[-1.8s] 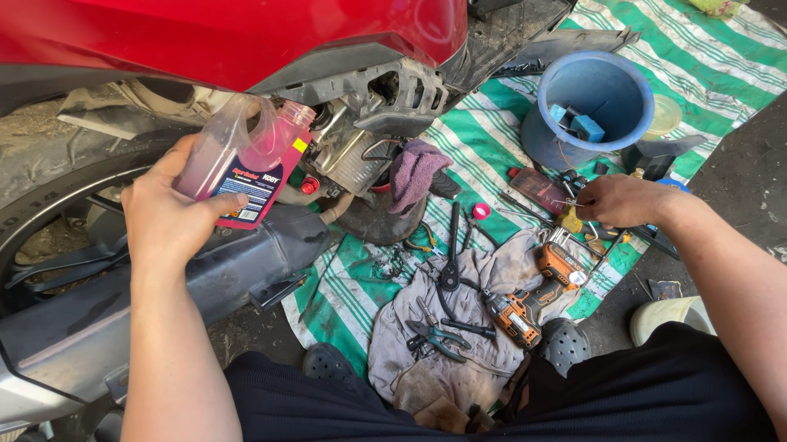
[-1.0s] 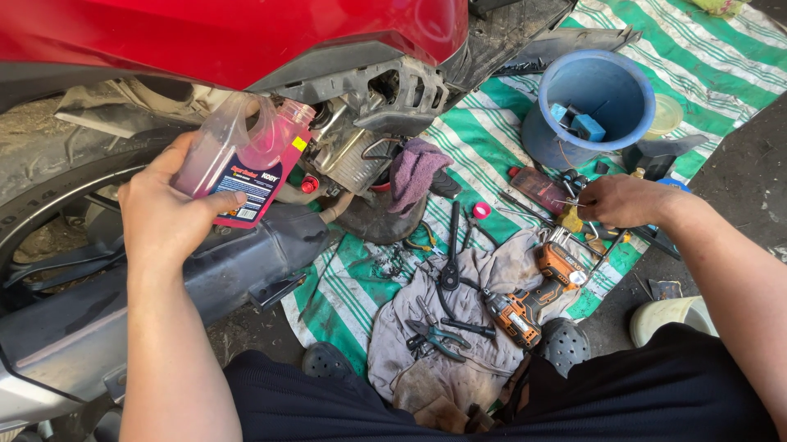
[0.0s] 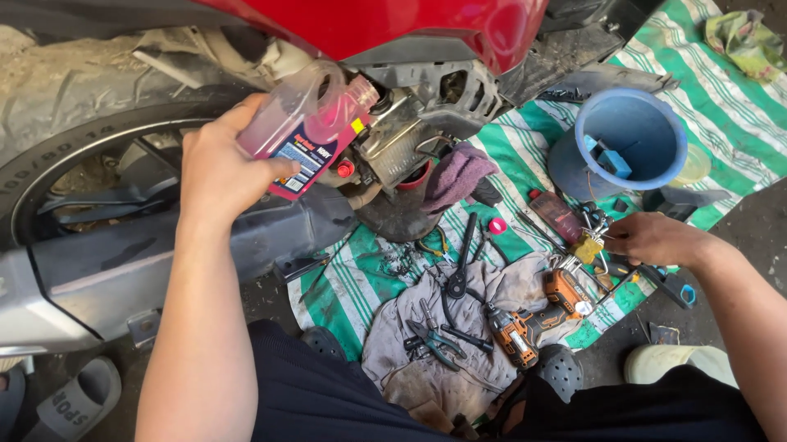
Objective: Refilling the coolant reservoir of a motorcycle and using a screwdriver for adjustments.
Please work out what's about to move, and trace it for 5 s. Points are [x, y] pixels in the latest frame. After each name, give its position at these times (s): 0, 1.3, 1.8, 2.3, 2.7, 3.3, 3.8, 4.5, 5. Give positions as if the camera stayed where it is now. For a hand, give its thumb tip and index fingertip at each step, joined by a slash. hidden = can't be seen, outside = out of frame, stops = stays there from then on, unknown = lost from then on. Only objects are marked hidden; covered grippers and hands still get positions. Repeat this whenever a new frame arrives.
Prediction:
translucent coolant bottle with dark label: [306, 130] [294, 131] [297, 121] [288, 131] [294, 145] [296, 153] [320, 129] [305, 123] [304, 136]
small screwdriver with orange handle: [606, 237] [620, 214] [584, 186] [556, 164] hidden hidden hidden [647, 249] [635, 247]
left hand: [284, 174]/[270, 102] [284, 166]/[270, 106] [287, 157]/[274, 119] [290, 141]/[280, 126] [294, 157]/[279, 139] [294, 165]/[283, 148] [317, 162]/[303, 132] [291, 171]/[259, 117] [291, 181]/[261, 128]
right hand: [612, 248]/[617, 253] [620, 221]/[630, 219] unknown

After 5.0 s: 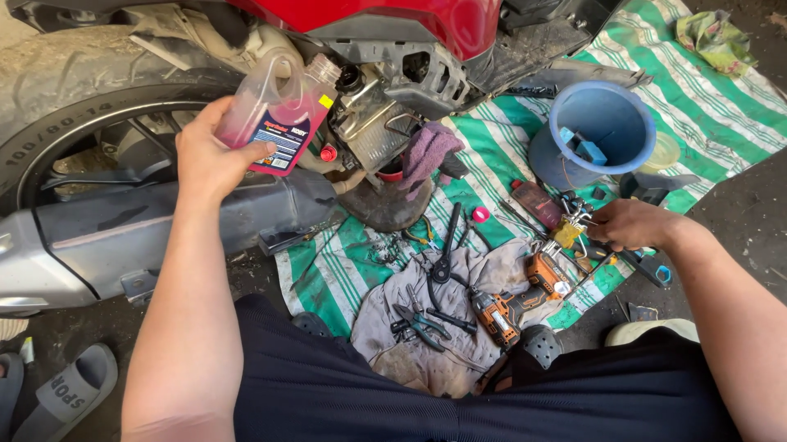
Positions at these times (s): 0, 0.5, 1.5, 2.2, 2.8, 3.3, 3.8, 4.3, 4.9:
left hand: [265, 153]/[236, 104] [267, 150]/[242, 101] [261, 143]/[229, 94] [260, 139]/[230, 95] stops

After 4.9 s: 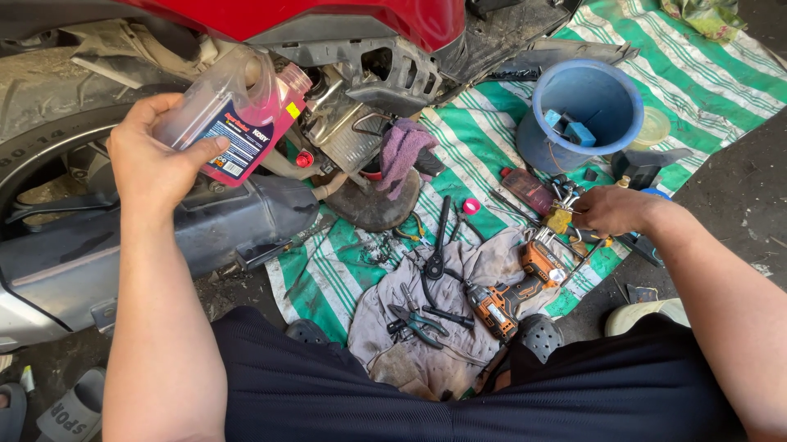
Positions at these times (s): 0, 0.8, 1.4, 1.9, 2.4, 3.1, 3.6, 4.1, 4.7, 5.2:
right hand: [590, 228]/[595, 228] [588, 226]/[594, 229] [589, 228]/[591, 228] [587, 230]/[589, 229] [584, 226]/[586, 227] [588, 226]/[582, 226] [581, 224]/[585, 225] [580, 225]/[586, 227] [575, 225]/[588, 227] [573, 224]/[588, 228]

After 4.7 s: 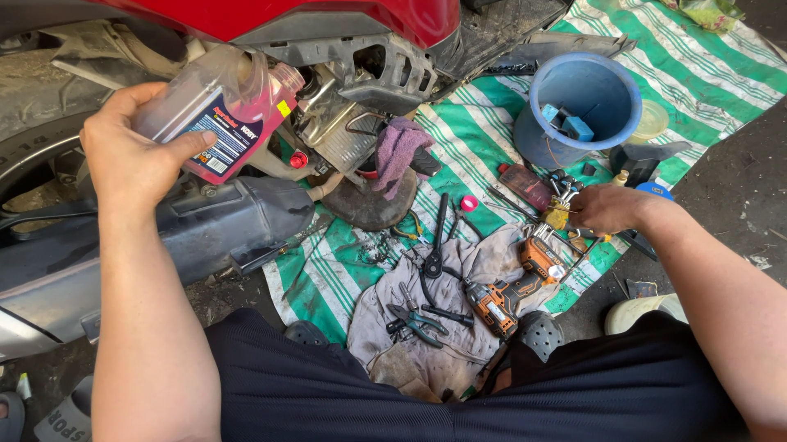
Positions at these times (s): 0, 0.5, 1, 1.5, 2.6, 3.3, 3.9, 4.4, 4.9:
left hand: [202, 144]/[165, 95] [200, 144]/[163, 94] [200, 143]/[163, 92] [199, 142]/[164, 90] [198, 140]/[159, 85] stops

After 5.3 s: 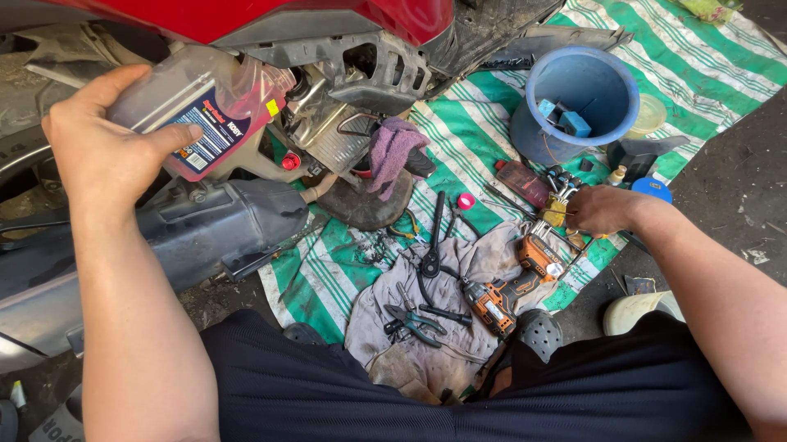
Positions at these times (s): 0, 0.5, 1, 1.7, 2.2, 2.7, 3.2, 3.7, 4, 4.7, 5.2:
translucent coolant bottle with dark label: [200, 110] [200, 110] [200, 112] [188, 128] [258, 169] [353, 202] [502, 175] [328, 186] [167, 142] [195, 108] [208, 105]
small screwdriver with orange handle: [566, 212] [565, 215] [567, 211] hidden hidden hidden hidden [442, 271] stops
left hand: [184, 138]/[143, 77] [185, 138]/[144, 74] [184, 145]/[145, 85] [176, 179]/[139, 124] [223, 229]/[229, 167] [307, 247]/[334, 188] [410, 269]/[404, 180] [318, 255]/[317, 212] [172, 198]/[156, 174] [190, 147]/[169, 132] [198, 142]/[158, 122]
right hand: [568, 221]/[580, 224] [568, 222]/[580, 226] [570, 219]/[582, 224] [563, 223]/[574, 229] [508, 281]/[503, 272] [425, 301]/[414, 251] [484, 245]/[482, 195] [414, 291]/[409, 216] [436, 293]/[428, 257] [429, 285]/[435, 261] [438, 277]/[449, 254]

